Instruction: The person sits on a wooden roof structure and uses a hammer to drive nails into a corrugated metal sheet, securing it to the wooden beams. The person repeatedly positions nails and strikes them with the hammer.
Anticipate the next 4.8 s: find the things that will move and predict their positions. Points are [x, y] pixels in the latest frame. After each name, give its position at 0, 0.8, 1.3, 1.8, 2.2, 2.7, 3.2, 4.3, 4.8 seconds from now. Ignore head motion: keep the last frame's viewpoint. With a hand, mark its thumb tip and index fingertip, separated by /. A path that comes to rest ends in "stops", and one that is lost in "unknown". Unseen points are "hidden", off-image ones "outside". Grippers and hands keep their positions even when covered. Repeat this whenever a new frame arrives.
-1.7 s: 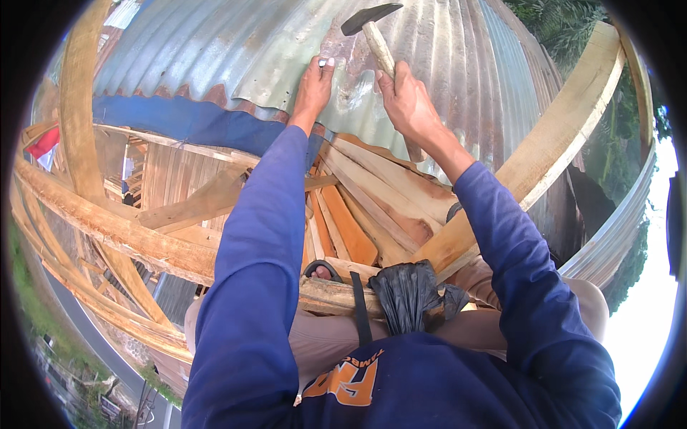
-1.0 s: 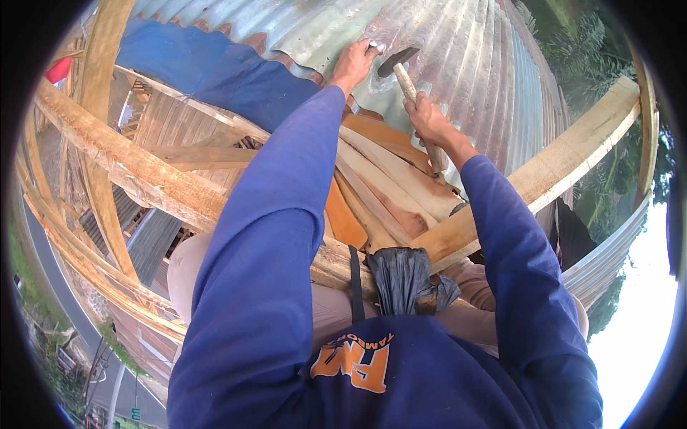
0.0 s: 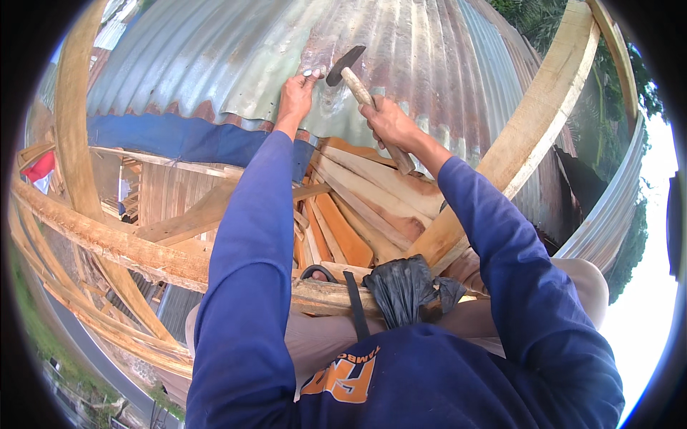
hammer with wooden handle: [361, 92] [338, 75] [332, 64] [345, 59] [338, 67] [342, 66] [351, 46] [357, 43] [342, 60]
left hand: [319, 71]/[318, 78] [324, 73]/[323, 81] [323, 73]/[322, 82] [322, 73]/[319, 88] [323, 73]/[320, 86] [324, 74]/[321, 87] [331, 75]/[323, 91] [327, 78]/[319, 94] [329, 80]/[320, 96]
right hand: [362, 105]/[371, 114] [346, 90]/[359, 89] [343, 83]/[357, 84] [352, 79]/[367, 82] [348, 85]/[362, 85] [354, 84]/[366, 85] [351, 79]/[366, 80] [353, 77]/[369, 82] [347, 84]/[364, 85]

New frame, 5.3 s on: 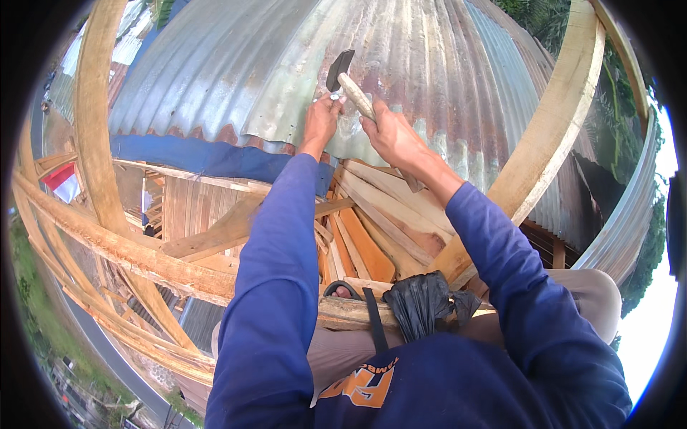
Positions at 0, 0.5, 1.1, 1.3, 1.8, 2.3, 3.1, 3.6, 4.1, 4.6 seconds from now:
hammer with wooden handle: [360, 99] [361, 107] [357, 101] [351, 101] [358, 97] [362, 93] [372, 114] [366, 106] [353, 68] [350, 93]
right hand: [358, 113]/[372, 111] [366, 120]/[379, 120] [362, 126]/[373, 127] [358, 124]/[371, 124] [359, 124]/[372, 124] [366, 123]/[377, 125] [370, 136]/[381, 140] [367, 129]/[380, 134] [358, 99]/[371, 104] [360, 105]/[373, 105]

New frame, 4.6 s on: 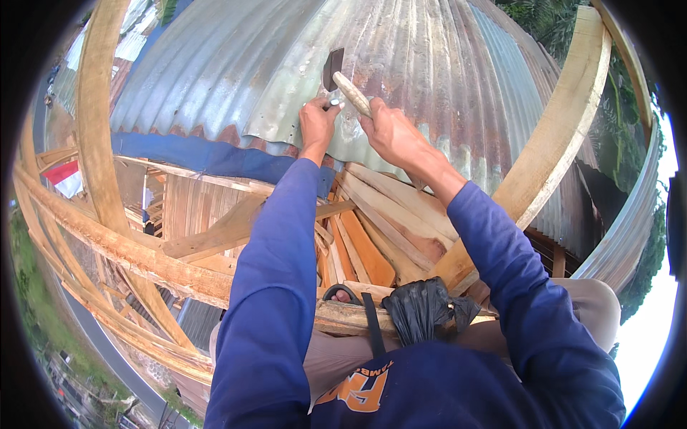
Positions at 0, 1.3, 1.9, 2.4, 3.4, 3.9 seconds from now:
hammer with wooden handle: [355, 97] [352, 79] [359, 104] [361, 56] [366, 102] [402, 119]
left hand: [341, 104]/[329, 109] [339, 111]/[330, 113] [342, 105]/[332, 105] [311, 108]/[312, 96] [317, 100]/[319, 93] [337, 102]/[339, 96]
right hand: [365, 108]/[379, 109] [361, 107]/[376, 108] [368, 126]/[379, 125] [364, 89]/[377, 95] [371, 126]/[384, 127] [404, 137]/[415, 134]

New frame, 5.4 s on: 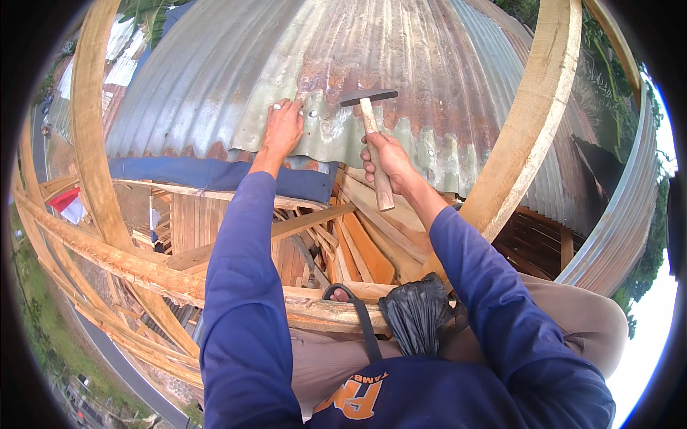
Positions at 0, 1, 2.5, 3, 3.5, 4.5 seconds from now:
hammer with wooden handle: [370, 124] [353, 129] [359, 123] [350, 124] [350, 120] [353, 120]
silver roofing nail: [277, 106] [282, 103] [301, 106] hidden hidden hidden
left hand: [299, 111]/[300, 101] [278, 108]/[282, 99] [307, 109]/[295, 113] [311, 108]/[298, 110] [314, 105]/[301, 108] [317, 103]/[305, 104]
right hand: [369, 131]/[364, 142] [347, 130]/[339, 140] [357, 136]/[363, 145] [356, 139]/[366, 145] [360, 136]/[370, 139] [363, 136]/[374, 132]

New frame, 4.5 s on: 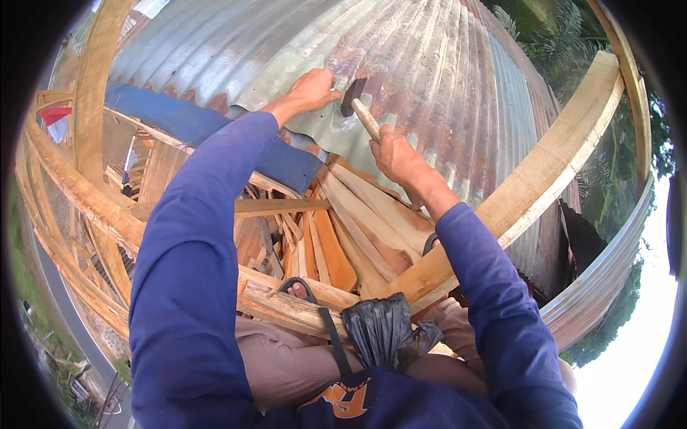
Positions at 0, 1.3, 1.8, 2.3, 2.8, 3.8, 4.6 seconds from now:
hammer with wooden handle: [368, 121] [369, 99] [373, 120] [368, 124] [363, 127] [370, 122] [365, 134]
silver roofing nail: hidden [318, 64] [285, 78] [314, 78] [320, 77] [330, 79] [325, 80]
left hand: [336, 93]/[323, 90] [316, 69]/[304, 69] [294, 80]/[289, 76] [317, 75]/[311, 80] [322, 79]/[318, 85] [330, 81]/[324, 81] [315, 86]/[315, 90]
right hand: [373, 140]/[383, 140] [375, 118]/[387, 129] [382, 139]/[395, 137] [376, 142]/[389, 140] [373, 148]/[386, 146] [370, 141]/[386, 143] [365, 145]/[378, 146]

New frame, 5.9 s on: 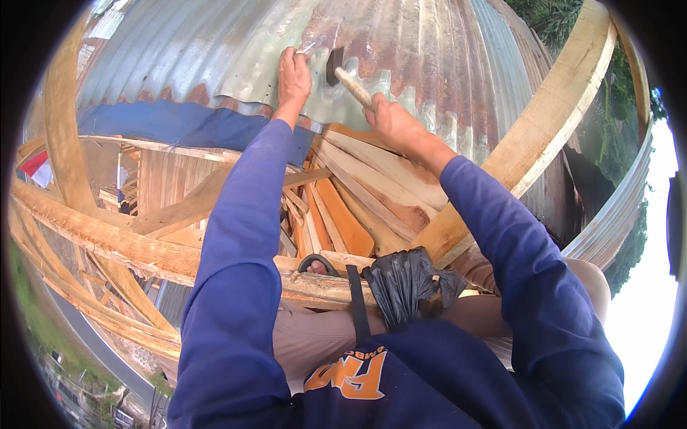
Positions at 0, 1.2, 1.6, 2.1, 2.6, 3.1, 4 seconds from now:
hammer with wooden handle: [357, 90] [318, 31] [363, 39] [363, 60] [358, 62] [362, 62] [343, 61]
silver roofing nail: [304, 49] [300, 56] [301, 59] [306, 60] [307, 60] [314, 54] [314, 65]
left hand: [303, 54]/[303, 56] [308, 54]/[303, 62] [310, 59]/[306, 68] [313, 63]/[307, 68] [314, 63]/[312, 66] [319, 60]/[315, 60] [316, 65]/[311, 68]
right hand: [372, 79]/[381, 82] [314, 57]/[319, 48] [359, 68]/[367, 68] [366, 87]/[376, 90] [368, 91]/[381, 91] [366, 89]/[378, 93] [352, 88]/[367, 89]

